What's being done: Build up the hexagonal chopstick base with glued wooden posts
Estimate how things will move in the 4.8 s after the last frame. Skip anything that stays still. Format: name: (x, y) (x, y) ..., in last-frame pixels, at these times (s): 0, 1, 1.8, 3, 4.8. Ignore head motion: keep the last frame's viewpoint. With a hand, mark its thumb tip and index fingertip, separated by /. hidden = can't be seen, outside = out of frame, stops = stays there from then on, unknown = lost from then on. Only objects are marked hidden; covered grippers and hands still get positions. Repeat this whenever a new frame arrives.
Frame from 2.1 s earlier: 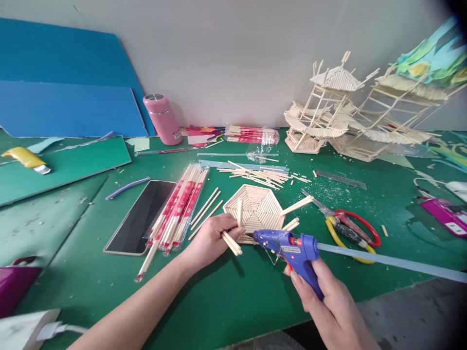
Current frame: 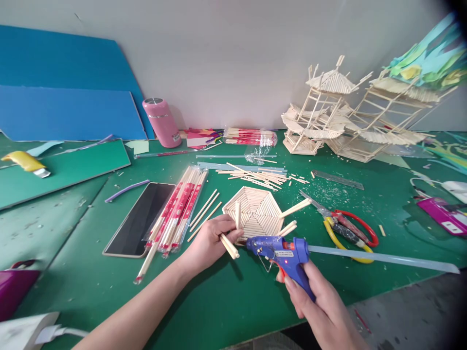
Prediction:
blue hot glue gun: (286, 254) (295, 260) (297, 267) hidden hidden
small bunch of cut wooden chopsticks: (228, 246) (227, 246) (227, 247) (228, 246) (227, 308)
left hand: (243, 233)/(247, 236) (242, 233)/(241, 242) (242, 233)/(241, 243) (244, 234)/(246, 239) (225, 275)/(226, 283)
right hand: (291, 278)/(281, 264) (299, 288)/(290, 269) (299, 299)/(295, 275) unknown

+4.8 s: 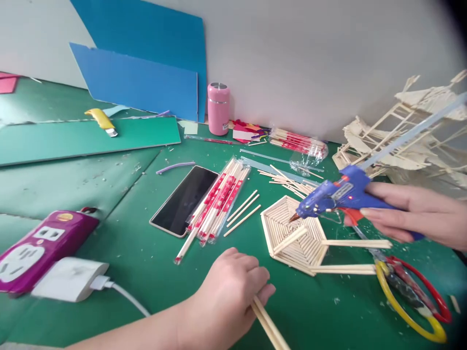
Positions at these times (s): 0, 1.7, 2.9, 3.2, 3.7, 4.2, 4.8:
blue hot glue gun: hidden hidden (427, 317) (425, 312) (424, 312) (430, 318) (445, 325)
small bunch of cut wooden chopsticks: (269, 326) (274, 246) (281, 250) (279, 248) (278, 247) (276, 247) (325, 315)
left hand: (269, 288)/(265, 295) (301, 247)/(289, 228) (307, 245)/(300, 251) (306, 244)/(301, 248) (304, 242)/(300, 247) (300, 249)/(294, 238) (345, 296)/(335, 277)

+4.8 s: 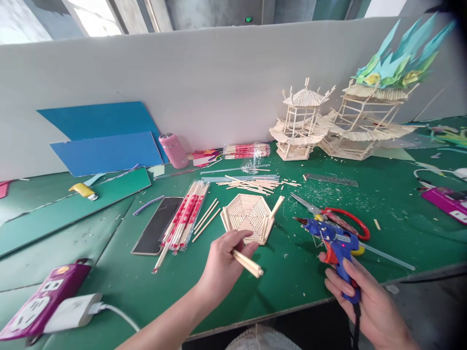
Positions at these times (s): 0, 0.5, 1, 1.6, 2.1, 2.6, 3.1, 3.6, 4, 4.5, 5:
blue hot glue gun: (336, 241) (342, 240) (318, 250) (309, 248) (309, 248) (310, 248) (311, 249) (306, 246) (299, 241) (296, 236) (296, 235)
small bunch of cut wooden chopsticks: (247, 262) (267, 234) (260, 232) (261, 233) (260, 234) (259, 235) (259, 236) (261, 235) (267, 245) (261, 235) (259, 231)
left hand: (256, 245)/(256, 237) (272, 220)/(269, 232) (268, 217)/(265, 229) (265, 214)/(264, 226) (263, 214)/(264, 224) (262, 213)/(264, 221) (262, 214)/(263, 223) (263, 213)/(264, 221) (265, 227)/(261, 242) (265, 217)/(268, 224) (263, 213)/(264, 225)
right hand: (343, 259)/(331, 253) (348, 258)/(334, 256) (322, 269)/(316, 270) (314, 265)/(306, 260) (312, 266)/(306, 262) (314, 267)/(309, 260) (317, 270)/(309, 262) (312, 269)/(305, 253) (308, 264)/(299, 249) (307, 256)/(292, 235) (307, 254)/(295, 240)

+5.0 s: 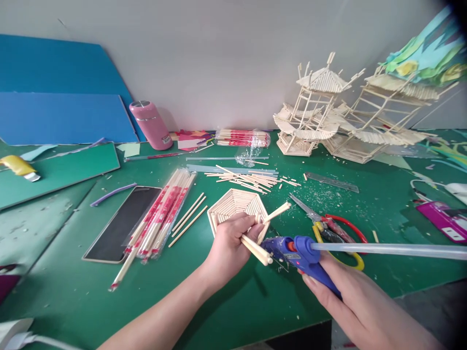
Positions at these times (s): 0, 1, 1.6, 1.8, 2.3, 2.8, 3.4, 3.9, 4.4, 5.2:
blue hot glue gun: (299, 254) (304, 253) (291, 281) (279, 288) (279, 272) (284, 272) (278, 271) (304, 267) (280, 271) (287, 269)
small bunch of cut wooden chopsticks: (255, 249) (257, 248) (258, 248) (259, 249) (265, 245) stops
left hand: (262, 225)/(262, 241) (261, 226)/(262, 239) (261, 226)/(260, 240) (262, 226)/(259, 241) (262, 228)/(254, 246) stops
right hand: (314, 283)/(298, 260) (315, 283)/(304, 250) (309, 306)/(292, 270) (311, 309)/(285, 273) (307, 295)/(277, 262) (305, 297)/(281, 267) (303, 296)/(278, 264) (319, 297)/(301, 266) (306, 294)/(279, 258) (303, 295)/(285, 265)

